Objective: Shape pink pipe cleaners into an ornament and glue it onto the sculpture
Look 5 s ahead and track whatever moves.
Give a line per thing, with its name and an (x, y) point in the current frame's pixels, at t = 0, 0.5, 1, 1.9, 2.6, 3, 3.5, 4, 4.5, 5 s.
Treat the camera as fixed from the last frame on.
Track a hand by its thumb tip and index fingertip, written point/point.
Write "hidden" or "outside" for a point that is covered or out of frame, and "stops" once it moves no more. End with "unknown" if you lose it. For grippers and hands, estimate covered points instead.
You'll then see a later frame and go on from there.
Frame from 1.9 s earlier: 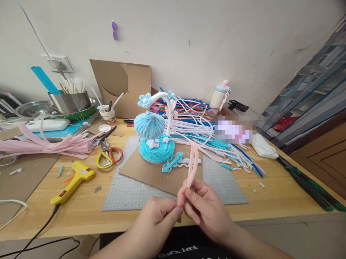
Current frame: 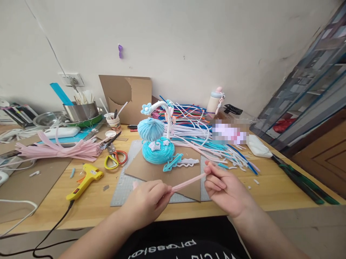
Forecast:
small bunch of pink pipe cleaners: (184, 185) (184, 195) (186, 197) (183, 187) (185, 195) (183, 200) (181, 206) (181, 211) stops
left hand: (168, 193)/(169, 195) (169, 201)/(165, 215) (174, 202)/(167, 213) (176, 192)/(173, 201) (181, 198)/(178, 205) (180, 198)/(177, 207) (176, 202)/(175, 215) (176, 205)/(174, 216) (170, 212)/(176, 217) (176, 206)/(174, 216)
right hand: (208, 164)/(209, 163) (217, 169)/(220, 161) (204, 183)/(199, 181) (195, 177)/(196, 182) (184, 199)/(177, 193) (189, 197)/(183, 194) (184, 207)/(179, 208) (183, 211)/(183, 215) (181, 202)/(184, 222) (185, 212)/(178, 210)

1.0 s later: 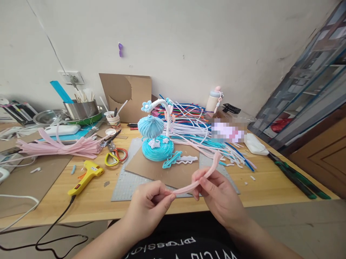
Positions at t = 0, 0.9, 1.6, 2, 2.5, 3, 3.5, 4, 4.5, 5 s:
small bunch of pink pipe cleaners: (184, 190) (181, 181) (183, 188) (181, 193) (179, 198) (179, 203) (180, 202) (178, 200) (178, 192) (175, 189)
left hand: (173, 195)/(166, 205) (174, 186)/(172, 195) (179, 190)/(176, 198) (178, 191)/(176, 200) (174, 195)/(173, 206) (174, 198)/(173, 207) (168, 203)/(174, 208) (175, 198)/(173, 207) (171, 199)/(174, 202) (171, 190)/(169, 198)
right hand: (201, 176)/(196, 175) (193, 172)/(194, 177) (182, 192)/(175, 185) (187, 190)/(181, 187) (182, 200)/(177, 200) (181, 203)/(181, 207) (179, 194)/(182, 213) (183, 203)/(176, 201) (176, 192)/(183, 198) (194, 192)/(194, 190)

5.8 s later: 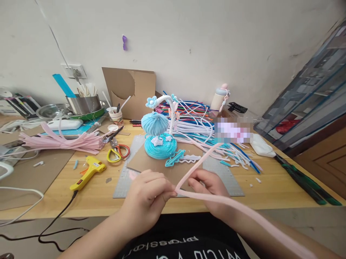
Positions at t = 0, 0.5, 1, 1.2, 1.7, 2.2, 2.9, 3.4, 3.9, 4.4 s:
small bunch of pink pipe cleaners: (180, 191) (185, 202) (185, 194) (183, 185) (182, 168) (183, 172) (186, 187) (185, 170) (193, 173) (192, 168)
left hand: (173, 189)/(175, 195) (181, 202)/(178, 211) (175, 197)/(180, 202) (175, 189)/(181, 190) (180, 175)/(184, 182) (185, 177)/(184, 188) (186, 191)/(179, 195) (181, 184)/(185, 188) (187, 179)/(195, 189) (189, 180)/(192, 191)
right hand: (190, 182)/(189, 193) (191, 204)/(192, 203) (184, 197)/(191, 208) (181, 186)/(187, 195) (185, 163)/(190, 173) (185, 179)/(185, 182) (185, 188)/(185, 194) (194, 165)/(192, 164) (192, 169)/(187, 174) (191, 168)/(183, 171)

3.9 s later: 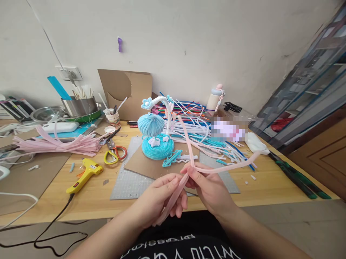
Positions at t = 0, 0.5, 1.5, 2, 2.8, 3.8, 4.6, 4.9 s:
small bunch of pink pipe cleaners: (189, 172) (187, 168) (178, 169) (181, 168) (183, 186) (182, 166) (182, 168) (181, 170)
left hand: (182, 178)/(191, 188) (185, 179)/(188, 190) (180, 168)/(177, 171) (177, 175)/(180, 178) (184, 187)/(180, 203) (176, 160)/(178, 180) (184, 176)/(185, 176) (181, 175)/(177, 179)
right hand: (187, 168)/(182, 173) (187, 167)/(179, 170) (179, 172)/(176, 182) (179, 171)/(176, 169) (183, 181)/(183, 188) (188, 157)/(190, 172) (182, 156)/(185, 168) (183, 159)/(185, 166)

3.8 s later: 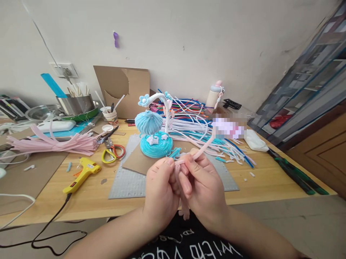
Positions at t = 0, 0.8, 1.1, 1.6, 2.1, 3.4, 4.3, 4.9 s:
small bunch of pink pipe cleaners: (180, 165) (180, 168) (179, 169) (168, 168) (171, 174) (169, 183) (184, 179) (194, 157)
left hand: (173, 159)/(176, 179) (182, 175)/(182, 176) (179, 174)/(175, 178) (170, 162)/(166, 167) (173, 171)/(172, 174) (170, 165)/(168, 167) (169, 155)/(167, 158) (167, 154)/(164, 141)
right hand: (186, 155)/(188, 172) (180, 155)/(183, 167) (181, 157)/(183, 165) (169, 173)/(166, 183) (185, 172)/(174, 167) (172, 167)/(169, 180) (172, 156)/(173, 166) (182, 141)/(183, 150)

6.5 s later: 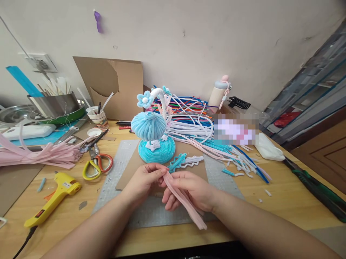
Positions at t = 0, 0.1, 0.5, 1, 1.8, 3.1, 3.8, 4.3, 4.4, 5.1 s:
small bunch of pink pipe cleaners: (183, 199) (179, 199) (176, 186) (179, 191) (175, 205) (173, 179) (173, 180) (174, 198) (174, 198) (179, 202)
left hand: (168, 170)/(168, 172) (166, 168)/(166, 170) (163, 164)/(162, 166) (163, 167)/(164, 169) (169, 171)/(166, 175) (164, 165)/(160, 170) (163, 163)/(161, 168) (167, 167)/(164, 172) (167, 167)/(165, 171) (167, 170)/(164, 173)
right hand: (168, 180)/(164, 186) (166, 189)/(163, 188) (167, 181)/(165, 182) (169, 180)/(174, 189) (166, 178)/(170, 183) (165, 179)/(166, 184) (165, 174)/(165, 184) (169, 176)/(170, 182) (170, 177)/(170, 182) (172, 182)/(168, 182)

